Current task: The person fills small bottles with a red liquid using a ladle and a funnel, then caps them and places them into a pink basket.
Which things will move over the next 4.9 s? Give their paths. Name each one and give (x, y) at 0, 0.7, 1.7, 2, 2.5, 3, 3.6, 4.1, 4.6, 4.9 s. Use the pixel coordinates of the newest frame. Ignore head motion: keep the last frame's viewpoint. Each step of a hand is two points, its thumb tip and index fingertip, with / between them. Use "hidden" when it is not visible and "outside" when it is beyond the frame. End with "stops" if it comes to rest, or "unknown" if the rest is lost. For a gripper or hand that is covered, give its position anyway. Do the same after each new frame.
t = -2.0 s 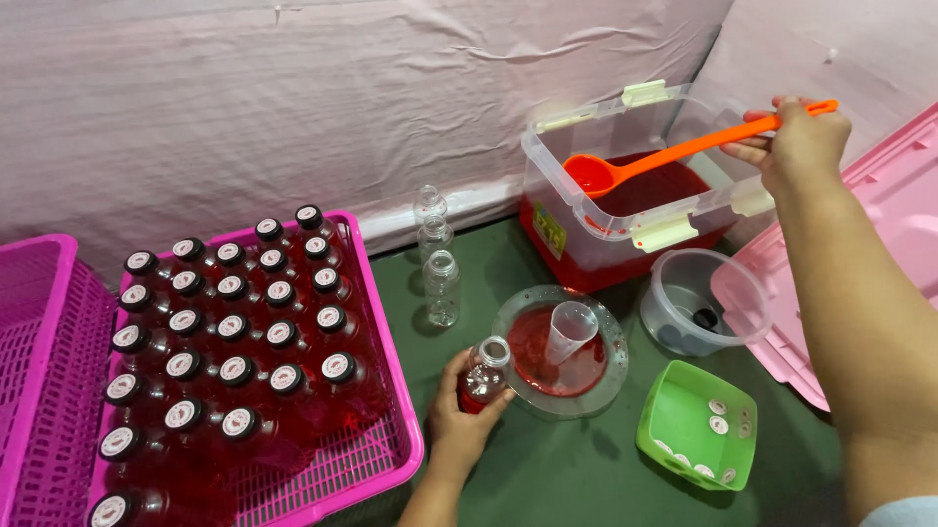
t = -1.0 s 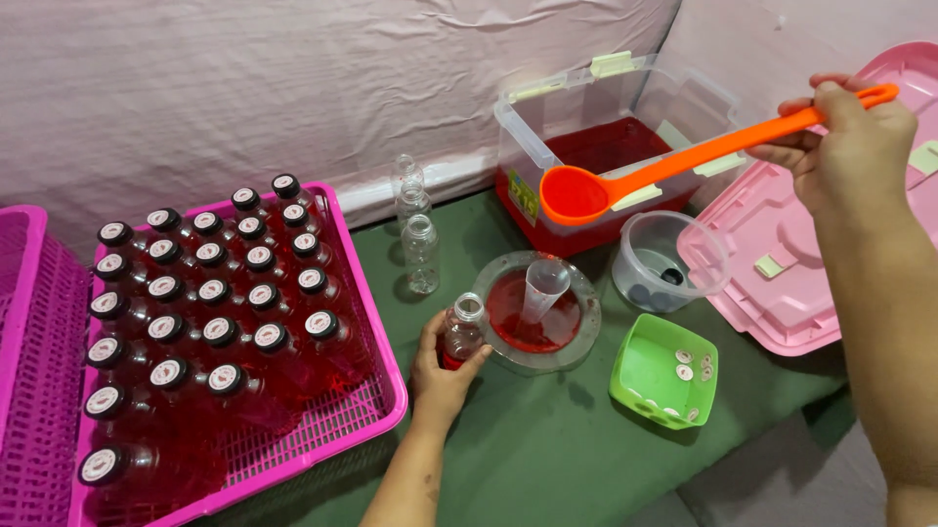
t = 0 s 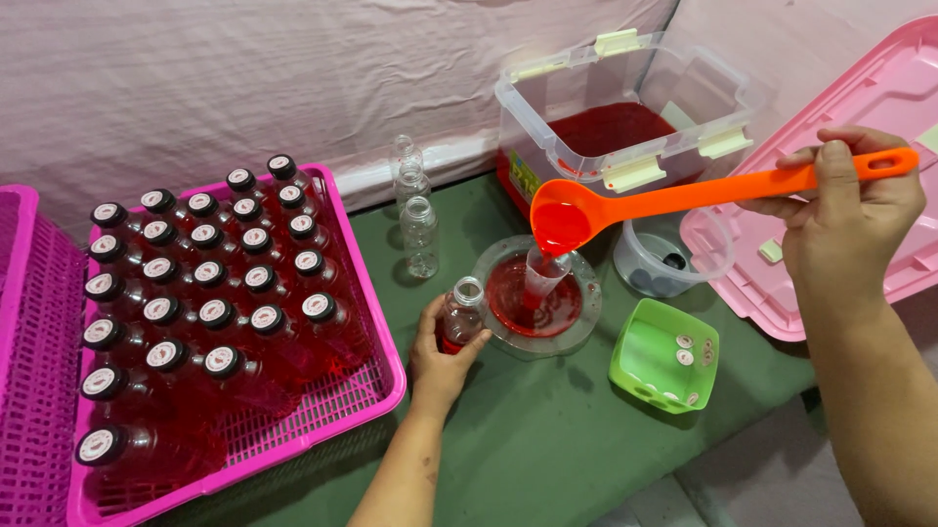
orange plastic ladle: (696, 195) (701, 237) (671, 266) (645, 288) (638, 318) stops
clear conical measuring cup: (544, 274) (544, 274) (544, 274) (544, 274) (544, 274) (535, 275) (525, 270) stops
right hand: (833, 141)/(828, 139) (833, 223)/(835, 221) (764, 275)/(773, 274) (718, 286)/(734, 293) (576, 302)/(615, 242) (525, 297)/(538, 247) (528, 289)/(519, 238) (535, 287)/(513, 239) (540, 283)/(512, 240) (541, 280)/(509, 241)

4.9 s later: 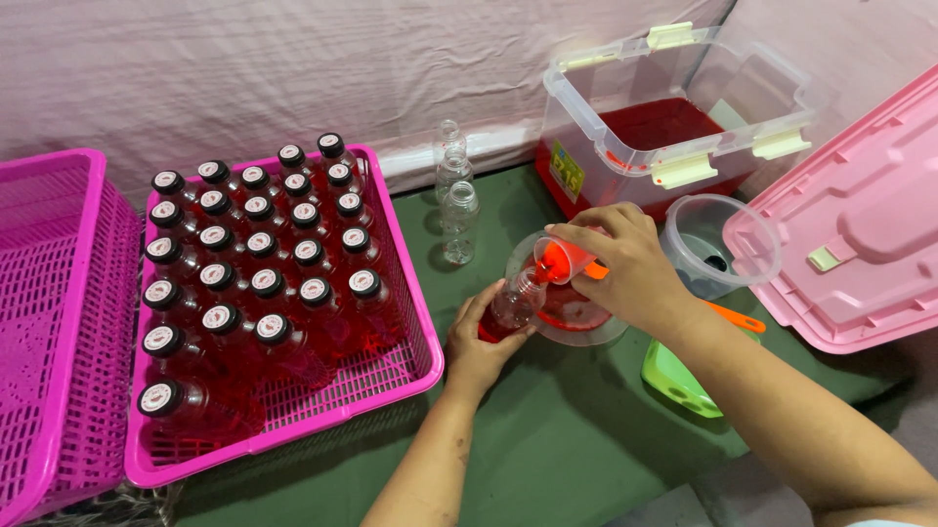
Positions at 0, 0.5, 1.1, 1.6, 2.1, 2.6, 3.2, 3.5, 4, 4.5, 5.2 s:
orange plastic ladle: (715, 310) (715, 310) (715, 310) (715, 310) (715, 310) (649, 282) (706, 238) (754, 84) (658, 121) (664, 77) (678, 104)
clear conical measuring cup: (566, 258) (568, 255) (565, 251) (583, 276) (588, 266) stops
left hand: (534, 334)/(502, 282) (533, 335)/(502, 281) (529, 337)/(502, 281) (528, 323)/(488, 275) (527, 321)/(486, 278) stops
right hand: (581, 272)/(554, 231) (582, 273)/(548, 234) (577, 270)/(540, 239) (576, 298)/(587, 238) (591, 307)/(627, 237) (657, 302)/(657, 280) (719, 280)/(724, 262) (768, 122)/(792, 118) (705, 127)/(694, 131) (697, 65)/(696, 67) (724, 62)/(737, 67)

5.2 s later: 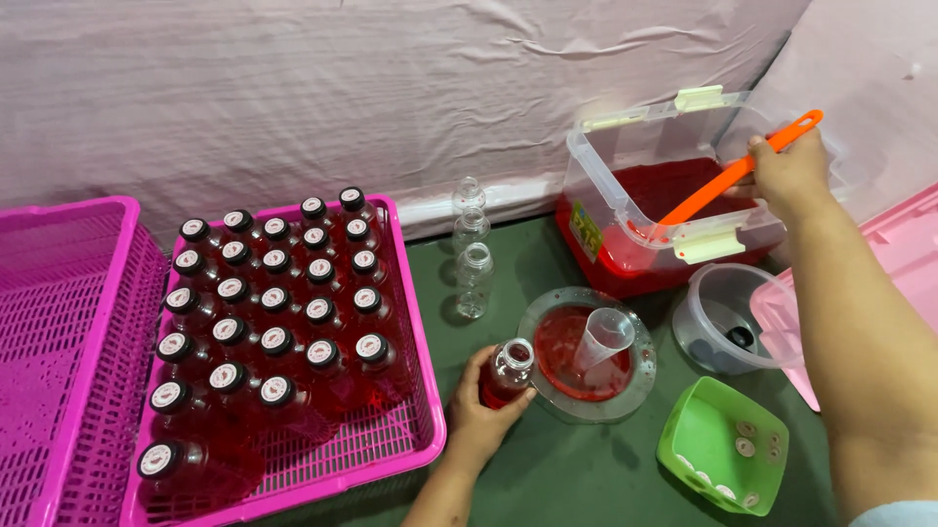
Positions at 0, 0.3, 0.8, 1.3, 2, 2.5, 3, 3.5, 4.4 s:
orange plastic ladle: (706, 193) (731, 180) (808, 154) (842, 180) (822, 312) (828, 331) (851, 367) (870, 421) outside
right hand: (757, 137)/(771, 142) (805, 135)/(821, 131) (922, 81)/(935, 94) outside (887, 205)/(921, 210) (898, 214)/(933, 221) (908, 230)/outside (908, 258)/outside (866, 391)/(937, 417)

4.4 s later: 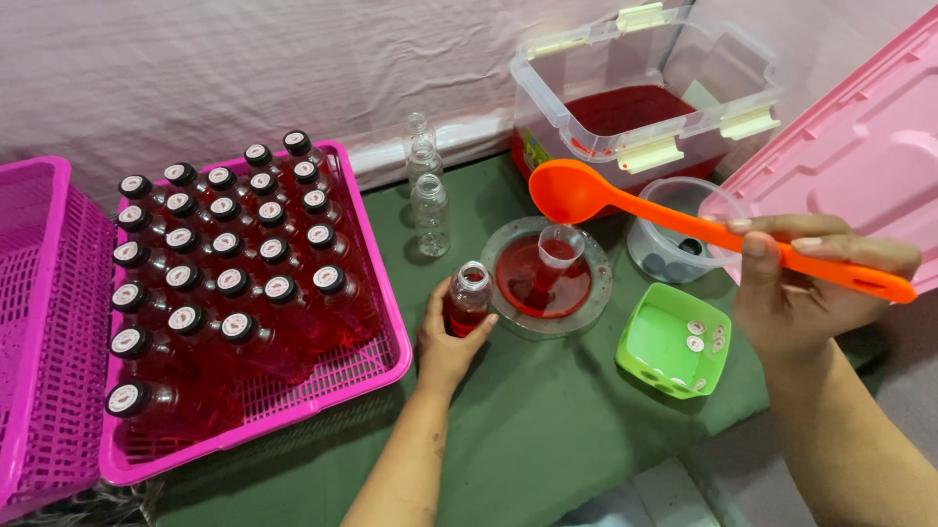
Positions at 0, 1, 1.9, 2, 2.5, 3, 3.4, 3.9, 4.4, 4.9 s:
orange plastic ladle: (689, 225) (628, 268) (633, 294) stops
clear conical measuring cup: (555, 255) (555, 255) (549, 259) (548, 260) (535, 257) stops
left hand: (493, 319)/(454, 280) (493, 321)/(454, 281) (497, 314)/(456, 272) (497, 313)/(458, 270) (503, 322)/(471, 274) stops
right hand: (764, 236)/(819, 245) (730, 265)/(762, 266) (529, 277)/(549, 239) (525, 278)/(545, 237) (531, 279)/(538, 231) (543, 278)/(535, 227) (544, 274)/(530, 224) stops

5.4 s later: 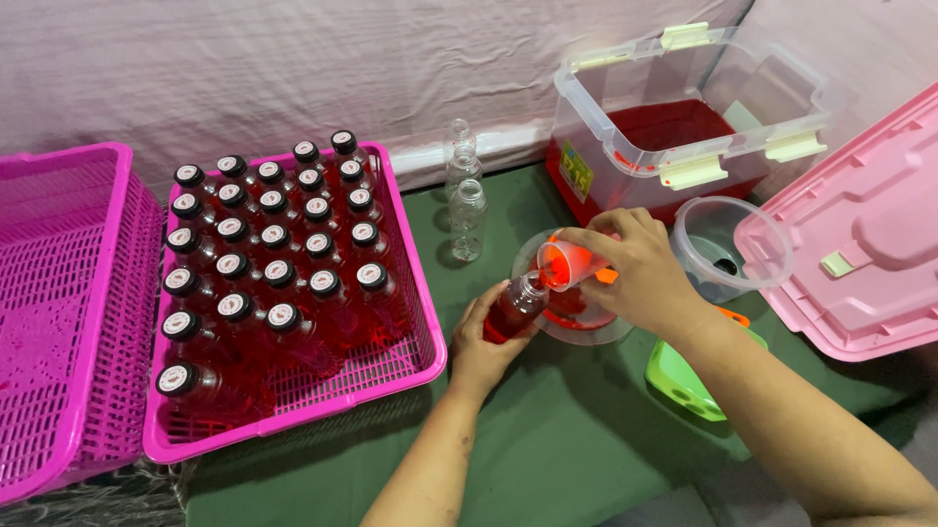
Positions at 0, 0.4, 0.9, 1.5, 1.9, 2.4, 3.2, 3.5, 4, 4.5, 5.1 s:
clear conical measuring cup: (567, 263) (571, 266) (596, 273) stops
small bottle of red liquid: (516, 309) (512, 307) (504, 306) (496, 311) (495, 315) (499, 312) (500, 318) (504, 315) stops
black bottle cap: hidden hidden hidden hidden hidden (728, 234) (505, 284) (512, 285) (516, 288) (515, 282) (513, 277)
left hand: (535, 335)/(507, 282) (533, 333)/(504, 280) (531, 327)/(494, 283) (525, 329)/(486, 287) (524, 331)/(485, 288) (527, 329)/(492, 289) (533, 328)/(498, 286) stops
right hand: (587, 282)/(565, 236) (570, 296)/(568, 246) (569, 296)/(599, 255) (730, 250)/(723, 222) (687, 283)/(682, 275) (739, 225)/(708, 227) (508, 295)/(490, 281) (527, 309)/(497, 300) (521, 304)/(502, 288) (494, 290)/(494, 251) (496, 283)/(523, 279)

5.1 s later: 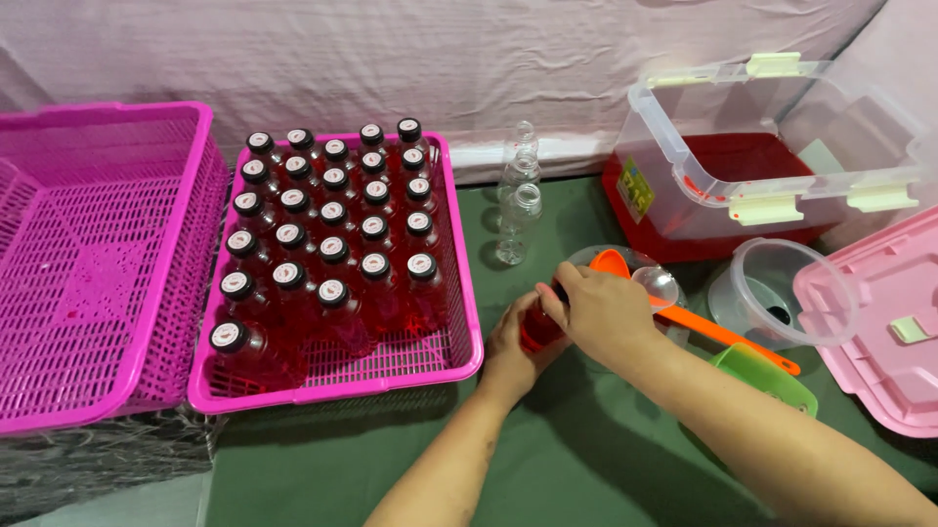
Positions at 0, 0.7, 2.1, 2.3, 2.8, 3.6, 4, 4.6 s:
small bottle of red liquid: (542, 321) (484, 239) (292, 349) stops
black bottle cap: (558, 290) (515, 187) (270, 326) stops
empty clear bottle: (519, 225) (519, 225) (519, 225) (519, 225) (519, 225) (529, 227) (551, 302) (552, 318)
left hand: (572, 338)/(543, 292) (571, 347)/(538, 290) (545, 340)/(519, 299) (547, 335)/(530, 297) (653, 332)/(651, 287) (544, 232)/(516, 202) (564, 323)/(543, 270) (527, 188)/(535, 140)
right hand: (542, 293)/(569, 293) (458, 218)/(482, 178) (550, 444)/(543, 421) (585, 454)/(579, 442) (594, 439)/(586, 432) (590, 444)/(581, 438) stops

